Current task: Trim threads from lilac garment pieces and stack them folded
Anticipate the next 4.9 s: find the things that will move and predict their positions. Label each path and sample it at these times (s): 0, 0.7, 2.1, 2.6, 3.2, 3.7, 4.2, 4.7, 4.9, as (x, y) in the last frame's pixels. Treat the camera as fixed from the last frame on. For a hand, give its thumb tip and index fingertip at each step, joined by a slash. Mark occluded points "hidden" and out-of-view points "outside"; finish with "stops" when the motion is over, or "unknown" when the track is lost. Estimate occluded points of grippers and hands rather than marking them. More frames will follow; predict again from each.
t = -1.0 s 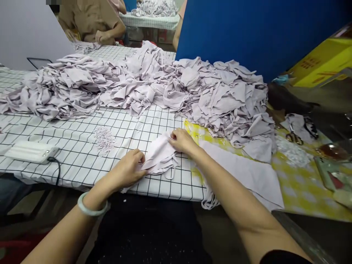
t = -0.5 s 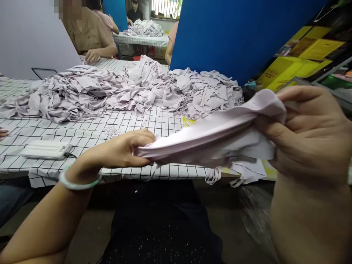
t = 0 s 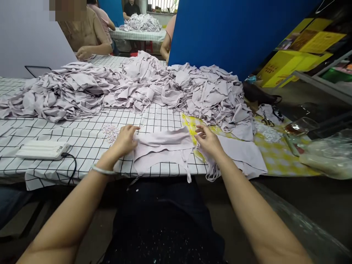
lilac strapped garment: (164, 149) (159, 148) (163, 149) (156, 148) (153, 144) (159, 145) (165, 144) (163, 142) (162, 141)
left hand: (138, 142)/(141, 132) (189, 150)/(190, 142) (134, 172)/(144, 171) (143, 178)/(147, 178) (141, 177)/(148, 174) (153, 162)/(151, 167) (157, 156)/(161, 154) (155, 151)/(158, 152) (158, 154)/(160, 152)
right hand: (195, 136)/(196, 128) (194, 175)/(194, 175) (138, 184)/(136, 192) (162, 180)/(154, 179) (158, 132)/(154, 133) (154, 168)/(149, 163) (163, 155)/(165, 161) (161, 147)/(162, 152) (161, 147)/(160, 151)

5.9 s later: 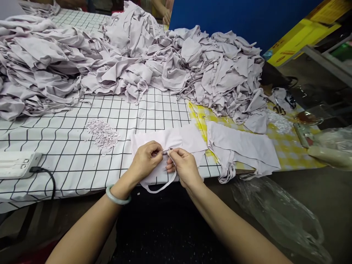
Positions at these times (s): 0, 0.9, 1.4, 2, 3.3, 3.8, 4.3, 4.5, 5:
lilac strapped garment: (168, 142) (168, 141) (167, 147) (166, 149) (158, 152) (231, 190) (253, 142) (242, 142) (243, 142)
left hand: (161, 152)/(163, 156) (161, 153)/(163, 157) (136, 157)/(139, 154) (135, 163)/(134, 163) (126, 149)/(123, 145) (180, 177)/(175, 170) (232, 128)/(227, 125) (221, 128)/(217, 124) (222, 134)/(226, 124)
right hand: (168, 151)/(169, 155) (166, 153)/(168, 157) (182, 161)/(181, 160) (192, 135)/(195, 137) (184, 138)/(186, 136) (304, 182)/(293, 173) (298, 136)/(291, 139) (275, 137)/(274, 137) (269, 137)/(275, 128)

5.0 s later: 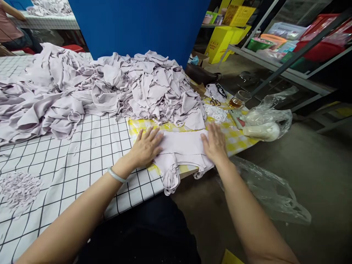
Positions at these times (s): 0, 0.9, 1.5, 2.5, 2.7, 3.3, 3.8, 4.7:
lilac strapped garment: (183, 147) (179, 152) (182, 151) (181, 150) (174, 150) (180, 149) (179, 152) (180, 156)
left hand: (159, 147)/(163, 136) (152, 159)/(150, 157) (149, 156)/(149, 160) (143, 152)/(148, 146) (159, 162)/(160, 148) (157, 154)/(158, 156) (159, 158)/(153, 142) (72, 180)/(75, 170)
right hand: (202, 136)/(206, 126) (160, 151)/(159, 151) (157, 153)/(154, 152) (160, 154)/(158, 152) (188, 140)/(186, 131) (206, 139)/(210, 141) (198, 133)/(207, 128) (102, 226)/(105, 220)

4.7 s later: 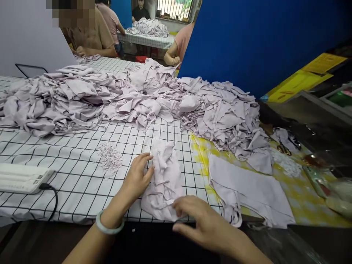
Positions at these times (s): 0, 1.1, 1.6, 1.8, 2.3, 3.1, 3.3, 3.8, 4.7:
lilac strapped garment: (163, 180) (163, 184) (163, 180) (156, 180) (204, 218) (217, 217) (173, 186) (161, 182) (172, 185)
left hand: (152, 166)/(154, 158) (143, 164)/(140, 153) (150, 173)/(152, 174) (132, 158)/(132, 160) (179, 212)/(166, 208) (205, 177)/(209, 174) (150, 161)/(152, 158) (144, 163)/(148, 164) (144, 188)/(147, 180)
right hand: (177, 223)/(179, 219) (188, 149)/(186, 150) (176, 176)/(178, 176) (149, 223)/(150, 208) (245, 188)/(238, 182) (257, 217)/(213, 169) (212, 169)/(207, 158) (182, 186)/(186, 180) (203, 189)/(201, 178)

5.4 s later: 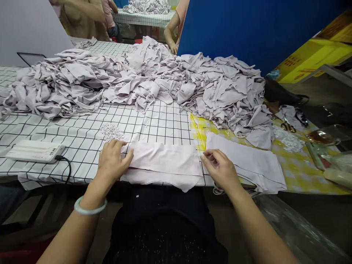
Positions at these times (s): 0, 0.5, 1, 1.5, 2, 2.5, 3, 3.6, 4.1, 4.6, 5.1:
lilac strapped garment: (163, 164) (162, 162) (168, 157) (162, 155) (162, 157) (156, 155) (161, 158) (158, 149) (157, 149) (157, 149) (159, 153)
left hand: (131, 151)/(128, 148) (130, 148)/(135, 138) (143, 157)/(153, 147) (186, 186)/(196, 182) (189, 184)/(193, 187) (182, 162)/(182, 155) (186, 186)/(185, 190) (173, 157)/(176, 160) (173, 155)/(177, 159) (177, 151)/(180, 156) (179, 156)/(184, 146)
right hand: (200, 157)/(201, 155) (192, 148)/(197, 149) (196, 180)/(197, 186) (201, 211)/(199, 198) (230, 167)/(221, 161) (192, 161)/(185, 169) (188, 191)/(185, 196) (178, 162)/(176, 168) (178, 160)/(176, 164) (183, 163)/(181, 175) (202, 200)/(197, 196)

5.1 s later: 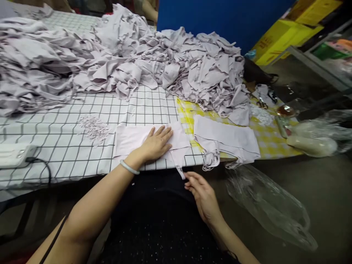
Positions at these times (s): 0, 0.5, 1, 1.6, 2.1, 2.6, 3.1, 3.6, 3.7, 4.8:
lilac strapped garment: (149, 142) (154, 149) (145, 150) (140, 144) (143, 147) (153, 146) (144, 148) (145, 145) (145, 144) (147, 147)
left hand: (169, 143)/(174, 131) (113, 177)/(128, 173) (131, 180)/(134, 181) (121, 154)/(128, 161) (129, 164)/(132, 169) (124, 178)/(133, 174) (142, 178)/(145, 182) (143, 167)/(149, 161) (144, 170)/(150, 158) (139, 171)/(140, 176)
right hand: (194, 180)/(189, 176) (120, 187)/(119, 187) (146, 184)/(138, 184) (123, 158)/(120, 164) (126, 167)/(128, 179) (152, 184)/(152, 179) (148, 173)/(150, 172) (150, 159)/(148, 163) (150, 162)/(143, 168) (141, 176)/(137, 180)

